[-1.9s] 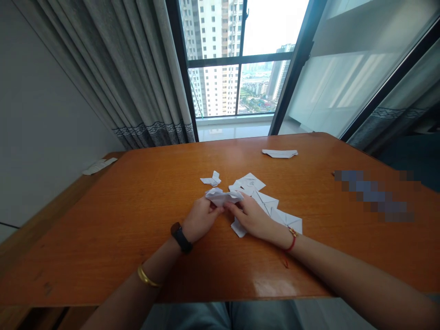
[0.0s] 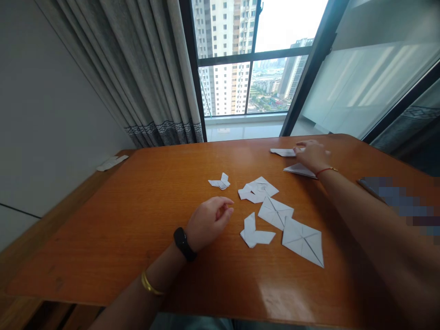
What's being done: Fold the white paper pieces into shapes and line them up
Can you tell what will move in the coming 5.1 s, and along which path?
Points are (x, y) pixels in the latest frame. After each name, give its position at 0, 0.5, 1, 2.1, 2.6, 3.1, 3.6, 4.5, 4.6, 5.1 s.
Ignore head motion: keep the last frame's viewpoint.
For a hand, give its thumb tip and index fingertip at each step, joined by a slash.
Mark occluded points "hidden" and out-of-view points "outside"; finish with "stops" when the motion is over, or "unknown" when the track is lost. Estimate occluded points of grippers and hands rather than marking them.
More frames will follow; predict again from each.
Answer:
stack of white paper hearts: (300, 170) (300, 166) (308, 166) stops
white folded paper square: (276, 213) (276, 213) (277, 214) (237, 213) (242, 202) (240, 198) hidden hidden hidden hidden
white folded paper square: (263, 188) (263, 188) (263, 188) (266, 205) (233, 207) (232, 206) hidden hidden hidden hidden
white folded paper square: (303, 241) (303, 241) (303, 241) (303, 241) (303, 241) (289, 232) (244, 215) (239, 203) (241, 202) (318, 185)
left hand: (232, 209)/(233, 206) (230, 207)/(235, 207) (229, 206)/(234, 207) (232, 205)/(235, 201) (230, 203)/(232, 195) (229, 202)/(231, 194) (240, 205)/(243, 200) (235, 211)/(235, 208) (235, 210)/(233, 209) (238, 210)/(236, 203)
right hand: (294, 149)/(295, 147) (299, 169)/(293, 167) (261, 189)/(272, 186) (264, 194)/(264, 188) (269, 212)/(275, 203) (289, 230)/(289, 222) (246, 207)/(247, 192) (246, 207)/(247, 208) (246, 206)/(246, 206) (319, 181)/(326, 187)

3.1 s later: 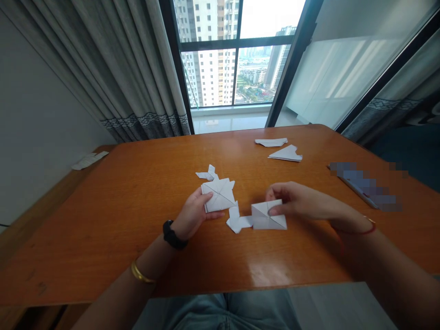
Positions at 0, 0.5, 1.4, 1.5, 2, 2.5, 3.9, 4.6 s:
white folded paper square: (269, 215) (229, 204) (225, 194) (226, 193) (296, 173) hidden (292, 178) (292, 178)
white paper butterfly: (237, 221) (237, 221) (237, 221) (237, 221) (237, 221) (237, 221) (217, 184) (185, 173)
white paper butterfly: (234, 185) (234, 185) (234, 185) (234, 185) (234, 185) (234, 185) (224, 176) (191, 167)
left hand: (215, 193)/(218, 186) (225, 195)/(229, 190) (221, 201)/(221, 198) (222, 200)/(220, 199) (224, 200)/(223, 194) (230, 217)/(233, 203) (212, 188)/(212, 190) (189, 175)/(182, 174)
right hand: (269, 214)/(270, 207) (231, 196)/(232, 183) (232, 197)/(233, 198) (232, 196)/(232, 196) (296, 168)/(302, 174) unknown

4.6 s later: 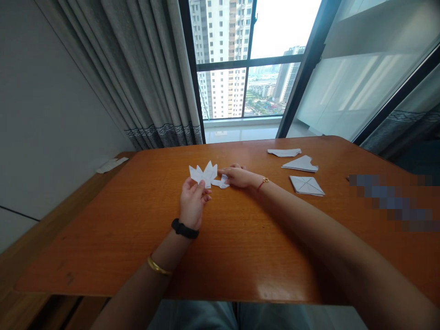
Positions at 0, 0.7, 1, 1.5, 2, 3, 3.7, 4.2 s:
white paper butterfly: (203, 177) (237, 196) (247, 194) (245, 199) (242, 203) (311, 183) (335, 176) hidden
white paper butterfly: (221, 182) (241, 197) hidden hidden hidden hidden hidden hidden
left hand: (207, 180)/(198, 178) (236, 199)/(232, 197) (243, 200)/(242, 199) (244, 208)/(235, 187) (239, 210)/(240, 205) (248, 218)/(247, 199) (244, 213)/(244, 196) (243, 212)/(243, 195)
right hand: (227, 182)/(218, 176) (241, 199)/(242, 196) (252, 198)/(251, 196) (247, 205)/(245, 204) (244, 207)/(244, 205) (306, 183)/(314, 187) (330, 176)/(333, 180) unknown

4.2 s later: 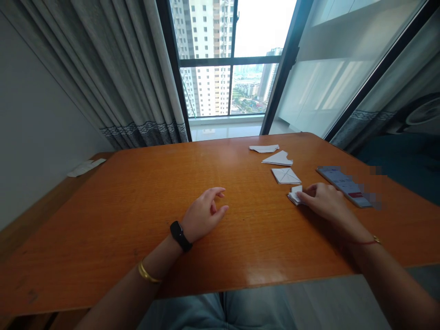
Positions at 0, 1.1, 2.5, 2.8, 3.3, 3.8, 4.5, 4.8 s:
left hand: (224, 208)/(225, 192) (225, 215)/(224, 216) stops

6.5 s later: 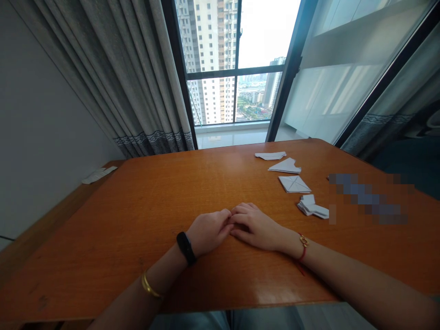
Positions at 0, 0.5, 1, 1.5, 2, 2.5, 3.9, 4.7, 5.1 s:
white paper boat shape: (270, 156) (270, 156) (270, 156) (270, 156) (270, 156) (270, 156) (261, 161) (232, 183) (232, 183)
stack of white paper hearts: (286, 166) (286, 166) (286, 166) (286, 166) (286, 166) (286, 166) (225, 198) (220, 188) (234, 200)
white folded paper square: (294, 184) (294, 184) (294, 184) (294, 184) (294, 184) (294, 184) (294, 184) (259, 193) (259, 192)
left hand: (231, 225)/(228, 227) (231, 226)/(229, 227) (231, 226)/(229, 227) (231, 225)/(229, 227) (231, 226)/(228, 227) (219, 202)/(217, 189) (231, 224)/(220, 190) (215, 199)/(216, 186) (222, 201)/(206, 177)
right hand: (233, 232)/(231, 229) (233, 231)/(231, 229) (234, 232)/(232, 229) (234, 232)/(231, 229) (232, 232)/(231, 229) (248, 189)/(243, 186) (251, 160)/(254, 159) (254, 193)/(253, 181) (263, 194)/(269, 183)

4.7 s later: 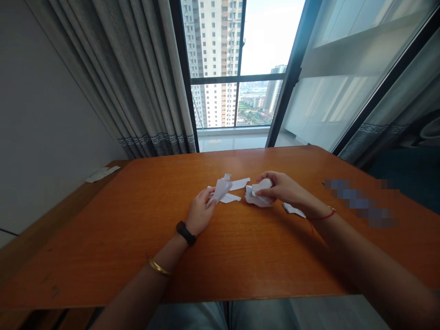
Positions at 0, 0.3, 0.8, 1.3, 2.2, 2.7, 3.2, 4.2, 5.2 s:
stack of white paper hearts: (221, 189) (234, 201) (234, 201) (227, 236) (220, 190) (218, 201) hidden hidden hidden
white folded paper square: (258, 194) (258, 194) (233, 198) (233, 198) (233, 204) hidden hidden hidden hidden
white paper butterfly: (294, 210) (294, 210) (294, 210) (277, 203) hidden hidden hidden hidden hidden
pile of folded white paper shapes: hidden hidden hidden hidden (218, 205) (217, 206) (212, 202) (161, 176) (159, 176)
left hand: (216, 199)/(218, 187) (223, 201)/(208, 178) (213, 195)/(203, 175) (229, 254)/(233, 217) (227, 232)/(216, 185) (220, 231)/(215, 184) (208, 209)/(198, 186) (179, 172)/(175, 166) (214, 208)/(206, 214)
right hand: (254, 194)/(253, 183) (262, 196)/(267, 186) (243, 189)/(241, 181) (279, 212)/(279, 201) (234, 190)/(231, 186) (227, 226)/(225, 193) (223, 193)/(232, 199) (248, 209)/(246, 210) (244, 208)/(244, 211)

